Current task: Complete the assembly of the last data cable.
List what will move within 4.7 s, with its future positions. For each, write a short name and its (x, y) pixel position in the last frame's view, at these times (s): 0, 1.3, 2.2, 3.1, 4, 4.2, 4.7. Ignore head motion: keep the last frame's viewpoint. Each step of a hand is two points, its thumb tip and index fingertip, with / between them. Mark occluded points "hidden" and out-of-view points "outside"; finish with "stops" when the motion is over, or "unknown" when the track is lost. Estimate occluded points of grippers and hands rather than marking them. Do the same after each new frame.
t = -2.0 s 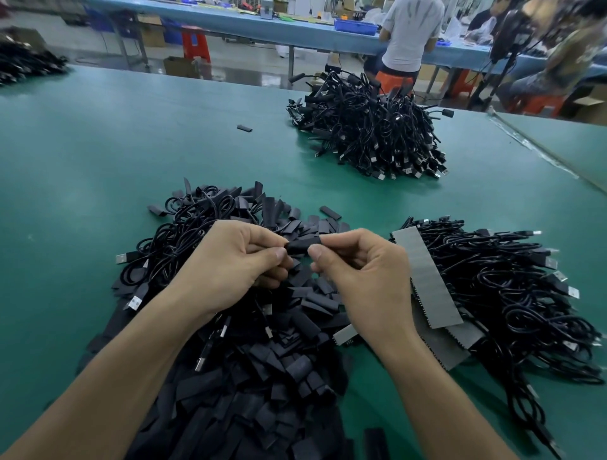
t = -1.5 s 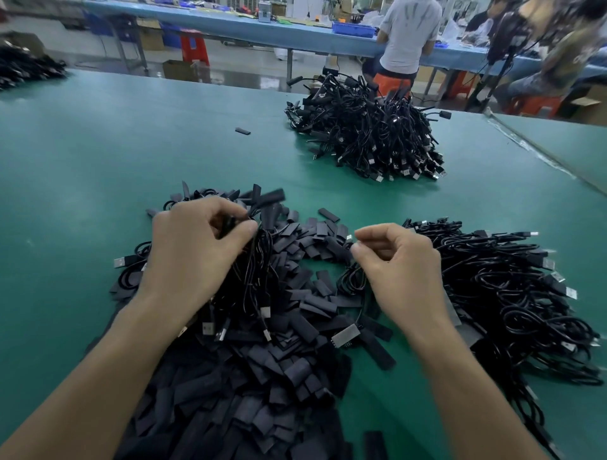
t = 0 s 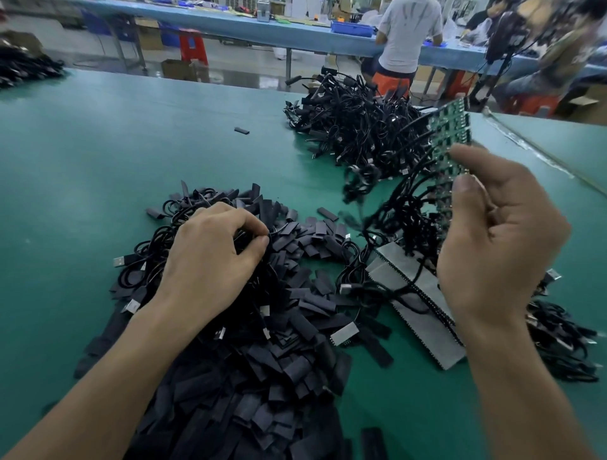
green circuit board strip with attached cables: (448, 161) (326, 267) (373, 225) (441, 307) stops
black USB cable with small green circuit board: hidden hidden (267, 204) (254, 194) (268, 200) (268, 202) (290, 218)
left hand: (266, 237)/(267, 232) (325, 265)/(312, 252) (284, 215)/(278, 215) (249, 206)/(255, 191) (262, 209)/(266, 202) (262, 209)/(264, 203) (283, 231)/(288, 216)
right hand: (465, 172)/(461, 142) (314, 244)/(317, 251) (379, 201)/(375, 197) (317, 262)/(299, 260) (313, 289)/(309, 271) (308, 285)/(306, 269) (313, 257)/(310, 247)

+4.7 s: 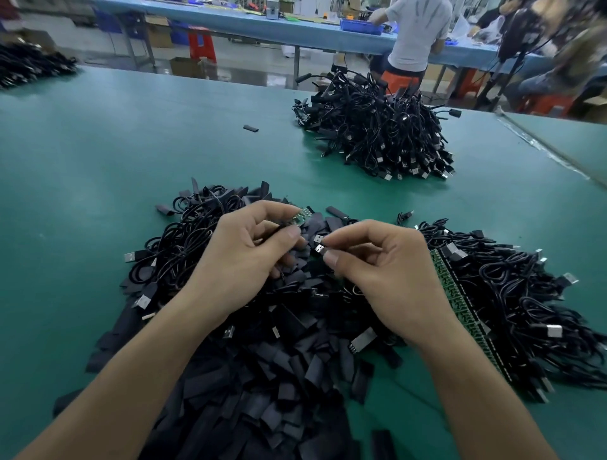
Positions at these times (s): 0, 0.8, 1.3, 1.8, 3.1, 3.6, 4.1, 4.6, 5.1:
black USB cable with small green circuit board: (302, 217) (311, 226) (315, 230) (308, 223) (314, 217) (302, 214) (307, 214) (312, 215) (282, 191)
black heat-shrink sleeve: hidden (336, 266) (331, 261) (335, 265) (318, 245) (335, 249) (356, 238) (349, 248) (330, 303)
left hand: (293, 230)/(300, 215) (307, 244)/(310, 236) (313, 249)/(314, 242) (313, 241)/(309, 239) (310, 233)/(313, 218) (304, 230)/(298, 224) (301, 231)/(306, 215) (308, 232)/(314, 225) (278, 206)/(283, 176)
right hand: (324, 257)/(322, 247) (309, 269)/(302, 244) (300, 272)/(309, 241) (307, 271)/(309, 250) (327, 242)/(336, 244) (313, 256)/(317, 231) (330, 247)/(340, 223) (324, 254)/(329, 233) (301, 309)/(304, 287)

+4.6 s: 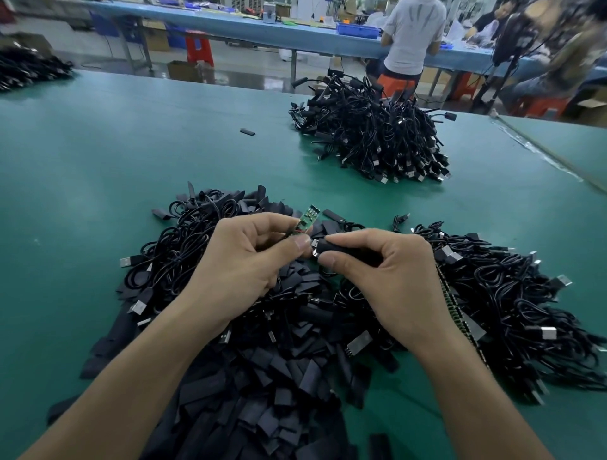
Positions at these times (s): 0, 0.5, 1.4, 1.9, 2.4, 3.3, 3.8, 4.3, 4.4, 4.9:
black USB cable with small green circuit board: (307, 219) (277, 195) (295, 232) (296, 239) (300, 240) (313, 225) (313, 227) (309, 241) stops
black heat-shrink sleeve: (343, 251) (326, 306) hidden hidden hidden hidden hidden hidden hidden hidden
black heat-shrink sleeve: hidden hidden hidden hidden hidden (315, 242) (315, 259) (347, 235) (347, 239) (346, 248)
left hand: (303, 236)/(309, 229) (273, 210)/(278, 180) (286, 236)/(293, 216) (287, 242)/(295, 222) (288, 245)/(299, 230) (299, 238)/(304, 238) (305, 240)/(301, 239) (290, 248)/(303, 252) (287, 250)/(302, 253) (286, 245)/(311, 237)
right hand: (319, 257)/(323, 236) (297, 312)/(300, 290) (306, 295)/(306, 274) (296, 293)/(300, 283) (290, 295)/(291, 268) (331, 236)/(322, 246) (298, 276)/(311, 252) (339, 250)/(347, 231) (340, 252)/(348, 233) (336, 263)/(337, 236)

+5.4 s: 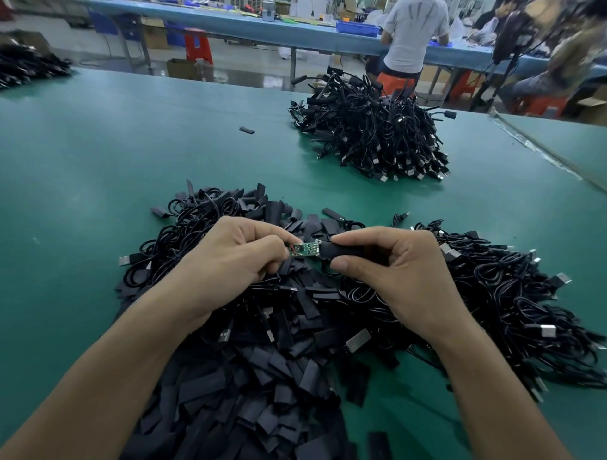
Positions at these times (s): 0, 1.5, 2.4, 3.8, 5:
black USB cable with small green circuit board: (306, 249) (305, 253) (305, 255) (305, 265) (330, 211)
black heat-shrink sleeve: (343, 251) (341, 254) (336, 255) (335, 266) (364, 203)
left hand: (281, 251)/(304, 255) (285, 251)/(304, 254) (300, 244)/(300, 260) (300, 285)/(294, 256) (314, 235)/(301, 257)
right hand: (330, 264)/(331, 238) (322, 268)/(325, 238) (319, 264)/(321, 239) (313, 270)/(313, 252) (380, 207)/(381, 205)

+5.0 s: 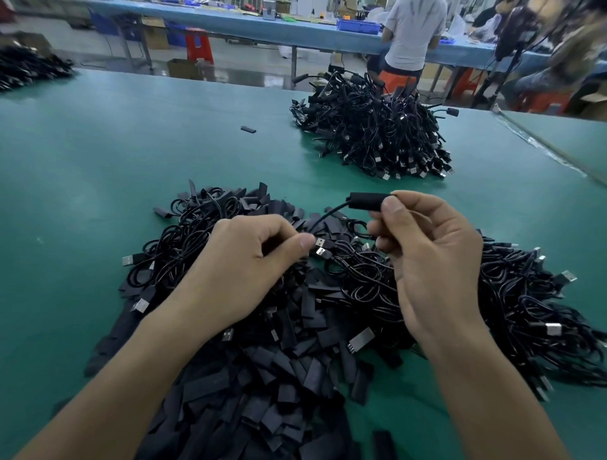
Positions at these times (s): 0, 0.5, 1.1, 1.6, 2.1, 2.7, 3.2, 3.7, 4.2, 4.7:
green circuit board strip with attached cables: (453, 299) (453, 299) (453, 299) (394, 308) (357, 271) (349, 287) (425, 295) (446, 333) stops
black USB cable with small green circuit board: (334, 210) (245, 211) hidden hidden hidden hidden hidden hidden hidden hidden
black USB cable with small green circuit board: hidden hidden hidden hidden hidden hidden (260, 209) (258, 177) (261, 168) (279, 212)
left hand: (317, 233)/(305, 255) (247, 214)/(235, 207) (279, 228)/(276, 226) (338, 275)/(341, 267) (341, 273)/(327, 267) (338, 294)/(327, 291) (250, 168)/(257, 185) (249, 175)/(265, 147) (257, 166)/(261, 149) (286, 215)/(284, 206)
right hand: (384, 205)/(385, 202) (333, 271)/(322, 256) (383, 281)/(376, 245) (329, 267)/(343, 260) (331, 281)/(338, 275) (327, 300)/(330, 297) (399, 242)/(403, 215) (326, 267)/(308, 250) (306, 293)/(292, 262) (299, 297)/(283, 293)

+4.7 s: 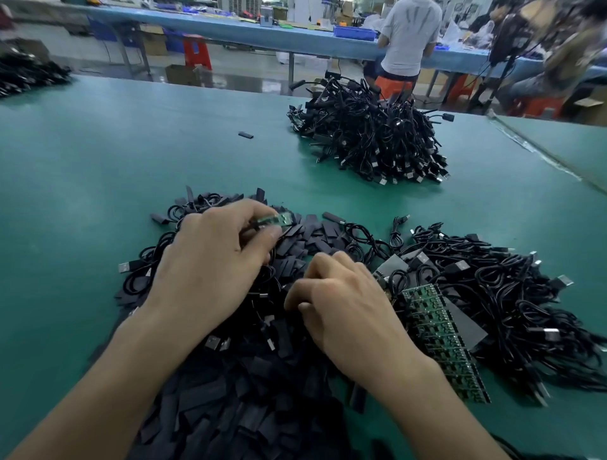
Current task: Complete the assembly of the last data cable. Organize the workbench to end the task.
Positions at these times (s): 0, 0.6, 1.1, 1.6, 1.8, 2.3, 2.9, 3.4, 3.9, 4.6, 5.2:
black USB cable with small green circuit board: (276, 220) (280, 240) (308, 233) (300, 227) (304, 235) (306, 238) (311, 247) (307, 252) (301, 261) (307, 262) (304, 257)
black heat-shrink sleeve: hidden hidden (318, 250) (325, 249) (345, 234) (341, 245) (345, 247) (339, 253) (334, 264) (335, 264) (331, 259)
left hand: (283, 222)/(281, 214) (287, 244)/(285, 235) (303, 247)/(311, 237) (297, 242)/(305, 218) (301, 246)/(309, 221) (300, 245)/(319, 223) (304, 252)/(321, 232) (305, 259)/(321, 244) (311, 272)/(329, 251) (310, 262)/(307, 254) (300, 258)/(308, 243)
right hand: (296, 304)/(281, 300) (284, 317)/(284, 312) (316, 263)/(324, 244) (308, 264)/(318, 240) (335, 250)/(339, 229) (334, 255)/(335, 238) (338, 257)/(336, 239) (329, 267)/(330, 241) (323, 278)/(319, 251) (315, 278)/(314, 251) (316, 272)/(316, 240)

